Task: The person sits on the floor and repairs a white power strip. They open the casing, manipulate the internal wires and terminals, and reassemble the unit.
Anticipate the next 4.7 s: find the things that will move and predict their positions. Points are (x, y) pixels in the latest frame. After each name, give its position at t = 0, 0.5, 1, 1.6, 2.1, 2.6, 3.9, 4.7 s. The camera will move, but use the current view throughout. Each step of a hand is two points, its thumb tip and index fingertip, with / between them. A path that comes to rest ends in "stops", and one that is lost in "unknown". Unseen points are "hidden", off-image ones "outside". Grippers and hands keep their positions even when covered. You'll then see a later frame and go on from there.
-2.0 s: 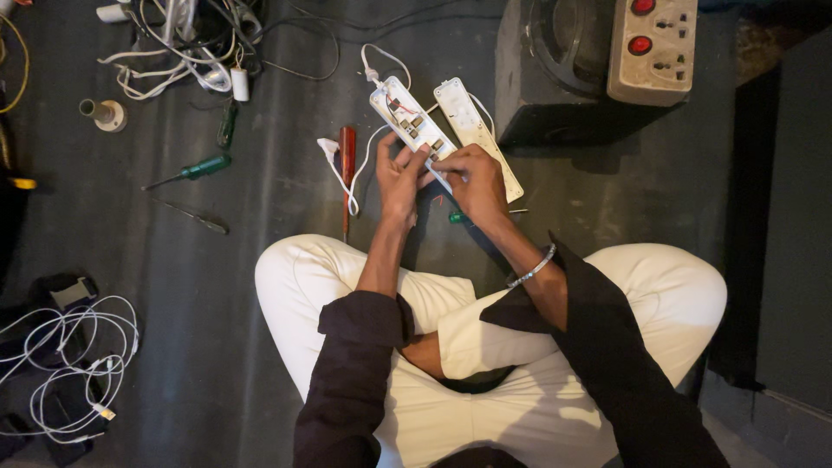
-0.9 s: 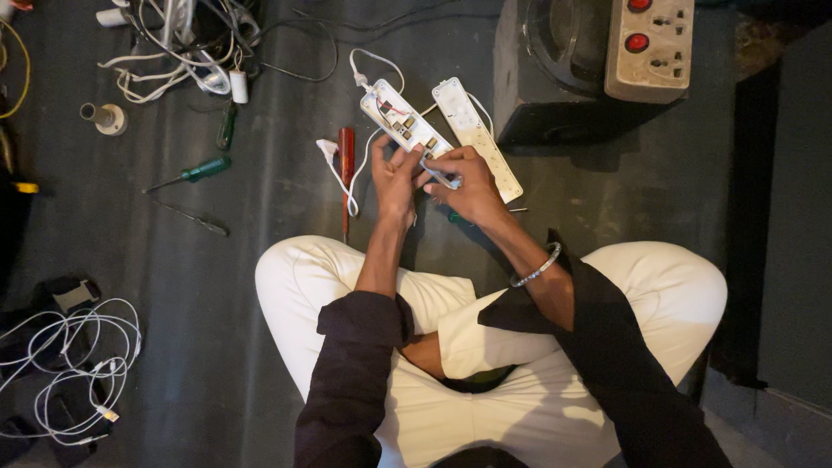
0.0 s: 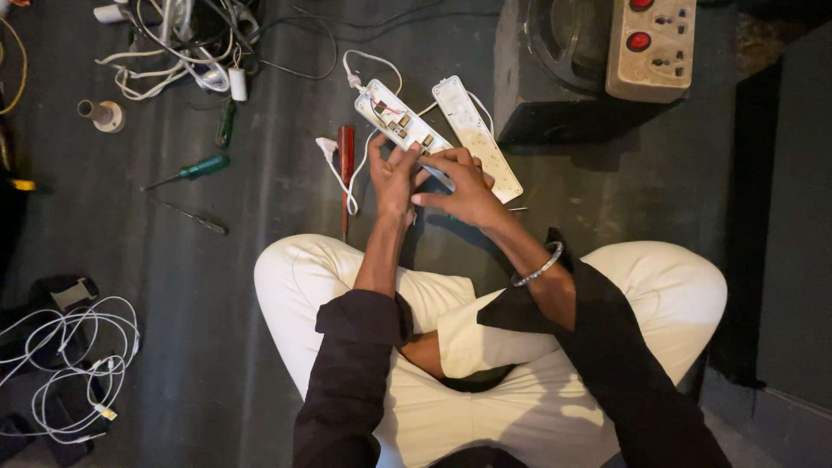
left hand: (416, 148)/(393, 133) (414, 148)/(393, 134) (419, 153)/(391, 135) (418, 149)/(394, 131) (417, 151)/(392, 135) (413, 152)/(381, 135) (406, 150)/(375, 130) (403, 146)/(383, 130)
right hand: (416, 206)/(420, 163) (423, 209)/(425, 165) (424, 213)/(423, 168) (427, 211)/(426, 164) (427, 211)/(423, 166) (428, 216)/(421, 175) (427, 216)/(422, 163) (438, 181)/(437, 158)

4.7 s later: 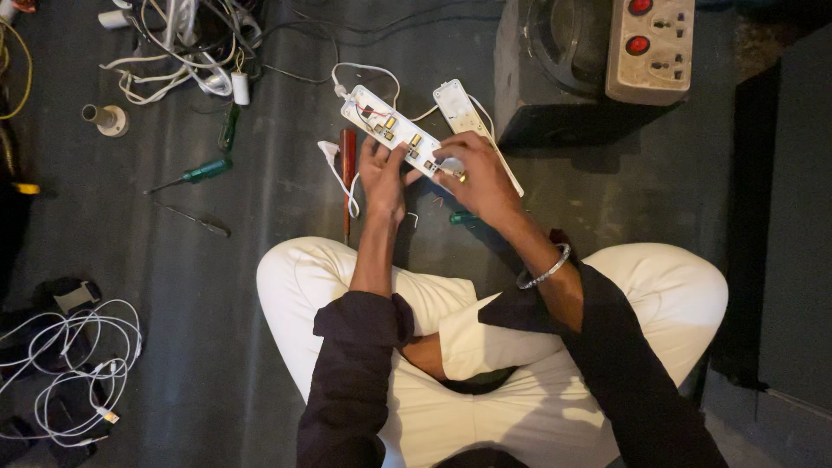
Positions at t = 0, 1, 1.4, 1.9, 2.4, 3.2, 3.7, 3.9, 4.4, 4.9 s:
left hand: (402, 146)/(383, 129) (424, 156)/(378, 123) (424, 153)/(391, 120) (422, 150)/(397, 126) (422, 149)/(400, 122) (421, 146)/(395, 119) (422, 148)/(398, 121) (423, 149)/(397, 121) (423, 149)/(393, 121) (422, 150)/(388, 118)
right hand: (437, 180)/(436, 158) (450, 153)/(455, 149) (448, 175)/(449, 155) (443, 192)/(444, 175) (456, 188)/(460, 160) (441, 184)/(448, 167) (448, 171)/(451, 158) stops

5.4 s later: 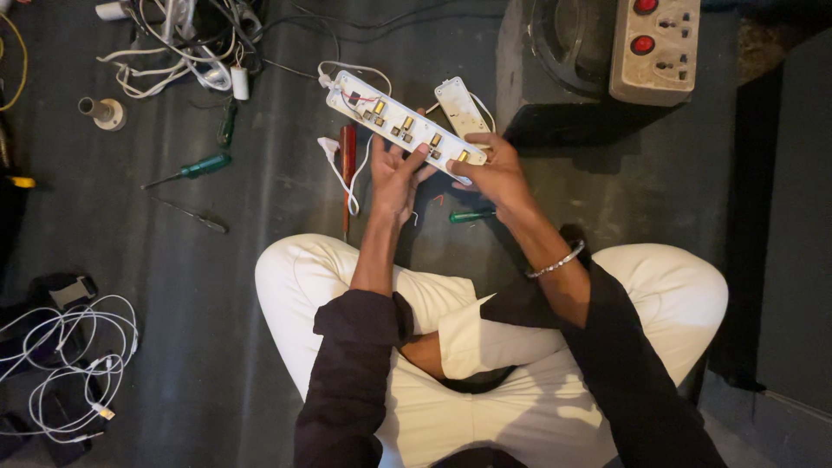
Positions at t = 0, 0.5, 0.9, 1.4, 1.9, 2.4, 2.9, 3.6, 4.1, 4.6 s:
left hand: (426, 148)/(396, 114) (424, 148)/(394, 114) (426, 150)/(396, 116) (428, 147)/(395, 118) (428, 148)/(396, 118) (422, 142)/(392, 116) (421, 142)/(387, 115) (404, 139)/(391, 112) (438, 166)/(401, 106) (439, 167)/(402, 110)
right hand: (451, 164)/(463, 138) (450, 169)/(454, 146) stops

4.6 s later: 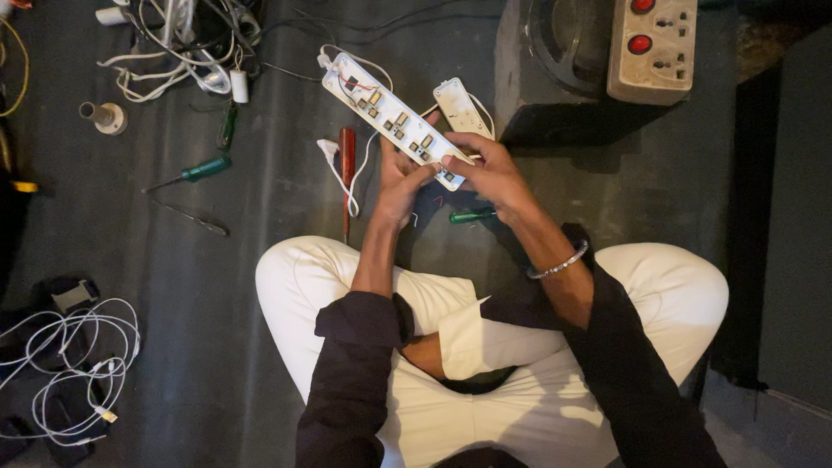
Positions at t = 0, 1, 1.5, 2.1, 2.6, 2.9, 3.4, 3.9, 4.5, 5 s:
white power strip body with brass terminals: (397, 121) (398, 121) (410, 124) (426, 129) (419, 134) (416, 129) stops
white power strip cover: (472, 129) (462, 125) (468, 87) (468, 83) (463, 80) (457, 75) (456, 82) stops
left hand: (438, 168)/(401, 111) (435, 170)/(406, 130) (441, 178)/(414, 126) (452, 187)/(426, 131) (450, 193)/(419, 136) (444, 192)/(403, 122) (438, 190)/(389, 108) (439, 190)/(382, 113) stops
right hand: (448, 165)/(449, 143) (465, 180)/(498, 117) (475, 156)/(500, 125) (464, 150)/(476, 127) (459, 153)/(464, 129) (451, 150)/(459, 125) (450, 160)/(459, 128) (451, 159)/(458, 131) (452, 163)/(458, 139) (452, 164)/(457, 138)

